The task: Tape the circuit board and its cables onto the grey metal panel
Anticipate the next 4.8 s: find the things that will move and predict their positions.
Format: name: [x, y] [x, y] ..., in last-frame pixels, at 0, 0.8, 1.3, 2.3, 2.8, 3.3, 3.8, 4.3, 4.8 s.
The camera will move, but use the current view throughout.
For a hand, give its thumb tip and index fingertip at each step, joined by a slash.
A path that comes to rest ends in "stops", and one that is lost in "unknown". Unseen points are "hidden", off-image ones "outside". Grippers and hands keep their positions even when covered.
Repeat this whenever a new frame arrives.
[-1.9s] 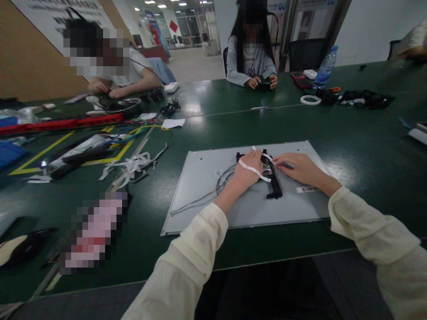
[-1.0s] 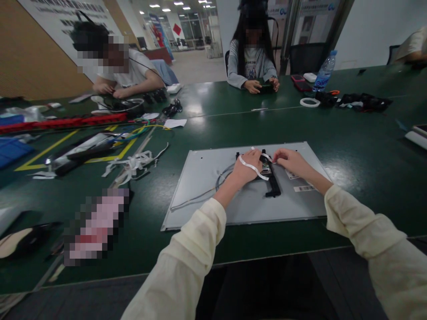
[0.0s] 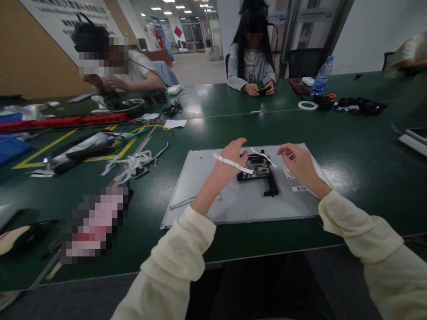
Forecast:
long white tape strip: [233, 164] [201, 174] [195, 171] [202, 182] [199, 182] [201, 179] [211, 184] [251, 167] [267, 179]
white tape strip: hidden [224, 180] [223, 180] [222, 182] [222, 184] [222, 183] [224, 187] [226, 191] [219, 181]
left hand: [244, 153]/[247, 143] [216, 169]/[217, 165] [214, 166]/[216, 167] [221, 178]/[221, 174] [221, 178]/[219, 174] [218, 171]/[215, 171] [224, 162]/[225, 166] [223, 164]/[226, 163] [255, 189]/[262, 178]
right hand: [283, 157]/[277, 156] [264, 183]/[253, 181] [240, 193]/[226, 192] [230, 209]/[219, 197] [232, 208]/[222, 202] [233, 208]/[224, 204] [230, 192]/[226, 186] [265, 172]/[263, 171] [282, 179]/[278, 181]

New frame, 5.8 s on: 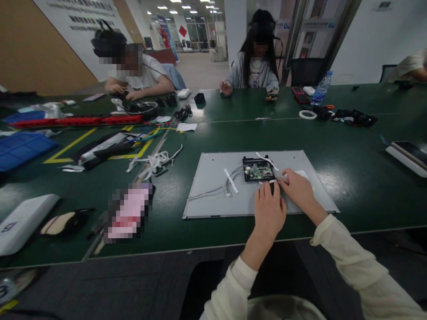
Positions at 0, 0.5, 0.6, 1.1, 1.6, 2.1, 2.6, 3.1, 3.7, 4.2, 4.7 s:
grey metal panel: [256, 182] [256, 182] [256, 182] [256, 182] [256, 182] [256, 182] [256, 182] [256, 182] [256, 182] [256, 182] [296, 164]
circuit board in black frame with cables: [258, 171] [258, 171] [258, 171] [258, 171] [258, 171] [258, 171] [258, 171] [258, 171] [258, 171] [258, 171] [290, 152]
long white tape strip: [272, 181] [271, 181] [271, 181] [270, 179] [270, 179] [271, 180] [271, 178] [270, 179] [269, 179] [263, 179] [263, 179]
white tape strip: [231, 180] [231, 180] [231, 180] [231, 180] [231, 180] [231, 180] [231, 180] [231, 180] [231, 180] [231, 180] [265, 150]
curled white tape strip: [268, 161] [268, 161] [268, 161] [268, 161] [268, 161] [268, 161] [268, 161] [268, 161] [268, 161] [268, 161] [301, 147]
left hand: [281, 200]/[279, 183] [281, 199]/[273, 183] [281, 199]/[272, 182] [278, 197]/[270, 180] [276, 197]/[269, 182] [274, 198]/[269, 182] [273, 200]/[272, 185] [273, 202]/[272, 187] [273, 201]/[273, 185] [269, 200]/[274, 188] [270, 201]/[276, 191]
right hand: [281, 179]/[283, 176] [283, 178]/[284, 176] [282, 178]/[283, 176] [282, 176]/[281, 174] [277, 176]/[279, 175] [281, 177]/[279, 175] [288, 176]/[284, 173] [285, 181]/[278, 176] [277, 192]/[269, 177] [273, 209]/[261, 189] [287, 181]/[287, 163]

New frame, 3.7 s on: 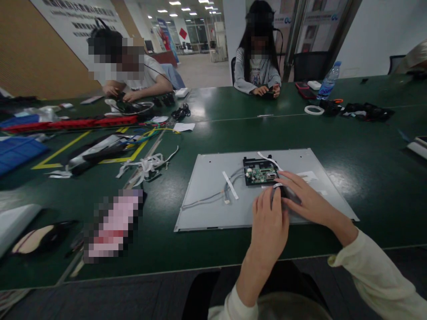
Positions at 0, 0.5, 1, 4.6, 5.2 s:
grey metal panel: [259, 187] [259, 187] [307, 166] [349, 157] [349, 157]
circuit board in black frame with cables: [261, 172] [261, 172] [299, 152] [331, 121] [261, 166]
long white tape strip: [276, 185] [339, 158] stops
white tape strip: [230, 185] [230, 185] [269, 149] [299, 115] [224, 176]
curled white tape strip: [270, 160] [270, 160] [311, 145] hidden [276, 156]
left hand: [281, 211]/[281, 191] [277, 212]/[283, 197] [279, 214]/[285, 201] [290, 221]/[294, 220] [292, 219]/[298, 215]
right hand: [285, 200]/[276, 181] [281, 220]/[266, 195] [296, 185]/[295, 164] [347, 131]/[353, 130] [274, 163]/[276, 160]

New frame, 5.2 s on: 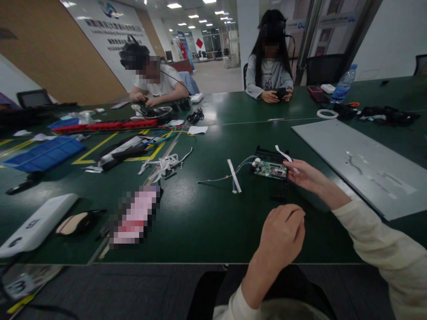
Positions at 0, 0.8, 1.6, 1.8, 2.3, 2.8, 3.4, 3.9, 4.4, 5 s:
circuit board in black frame with cables: [271, 168] [258, 177] stops
long white tape strip: [354, 164] [354, 164] [354, 164] [354, 164] [354, 164] [351, 155] [323, 142] [253, 179] [250, 181] [246, 178]
white tape strip: [234, 176] [225, 191] [225, 189] [225, 185] stops
curled white tape strip: [286, 157] [264, 161] [265, 162] [265, 162] [268, 164] stops
left hand: [301, 221]/[307, 217] [219, 160]/[222, 160] [220, 177]/[220, 178] [225, 168]/[226, 166] [268, 168]/[268, 160] [267, 170]/[265, 165] [267, 170]/[265, 166] [263, 176]/[265, 169] [262, 175]/[263, 170] [267, 181]/[264, 173]
right hand: [284, 165]/[286, 162] [274, 169]/[274, 157] [274, 174]/[272, 162] [274, 174]/[272, 163] [294, 160]/[291, 152] [357, 157]/[360, 160] [329, 147]/[328, 148] [261, 179]/[261, 187] [256, 180]/[266, 184] [306, 148]/[308, 145]

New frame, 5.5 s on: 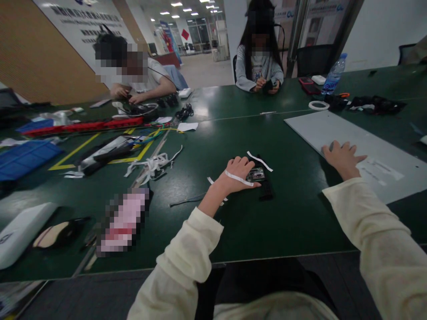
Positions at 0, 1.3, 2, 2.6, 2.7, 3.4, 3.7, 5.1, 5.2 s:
grey metal panel: [356, 153] [328, 158] [297, 168] [265, 183] [264, 183] [258, 183] stops
circuit board in black frame with cables: [253, 172] [242, 164] [245, 157] [254, 150] [254, 152] [260, 163] [261, 165] [258, 169] [258, 169]
long white tape strip: [239, 179] [224, 170] [223, 164] [231, 153] [234, 156] [250, 164] [250, 167] [162, 230] [160, 233]
white tape strip: [213, 184] [215, 194] [216, 191] [213, 184] [217, 186] [222, 181] stops
curled white tape strip: [260, 161] [250, 151] [254, 146] [265, 138] [265, 139] [269, 153] [269, 157] stops
left hand: [259, 186]/[254, 168] [248, 176]/[241, 161] [251, 171]/[243, 156] [260, 165]/[251, 147] [262, 167]/[253, 150] [267, 175]/[260, 159] [267, 176]/[262, 161] [187, 209]/[189, 205] [187, 210]/[189, 208]
right hand: [326, 146]/[333, 146] [300, 157]/[306, 149] [279, 178]/[279, 163] [268, 205]/[258, 186] [267, 206]/[257, 187] [275, 219]/[266, 215] stops

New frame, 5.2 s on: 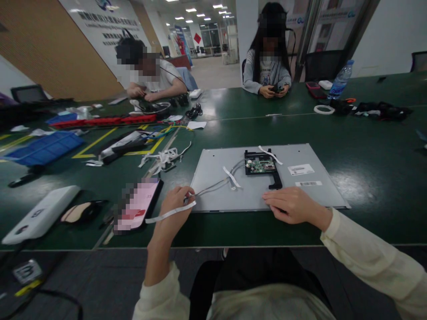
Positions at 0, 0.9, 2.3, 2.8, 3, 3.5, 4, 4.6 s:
long white tape strip: [171, 212] [255, 160] [261, 165] stops
left hand: [193, 197]/[195, 196] [264, 155]/[265, 147] [269, 159]/[267, 154] [272, 161]/[266, 153] [271, 161]/[265, 153] [268, 161]/[265, 153] stops
right hand: [274, 210]/[266, 208] [274, 155]/[270, 148] [277, 162]/[272, 157] [278, 160]/[273, 156] [279, 159]/[274, 160] [280, 159]/[274, 160] [277, 160]/[273, 161] [278, 164]/[275, 165]

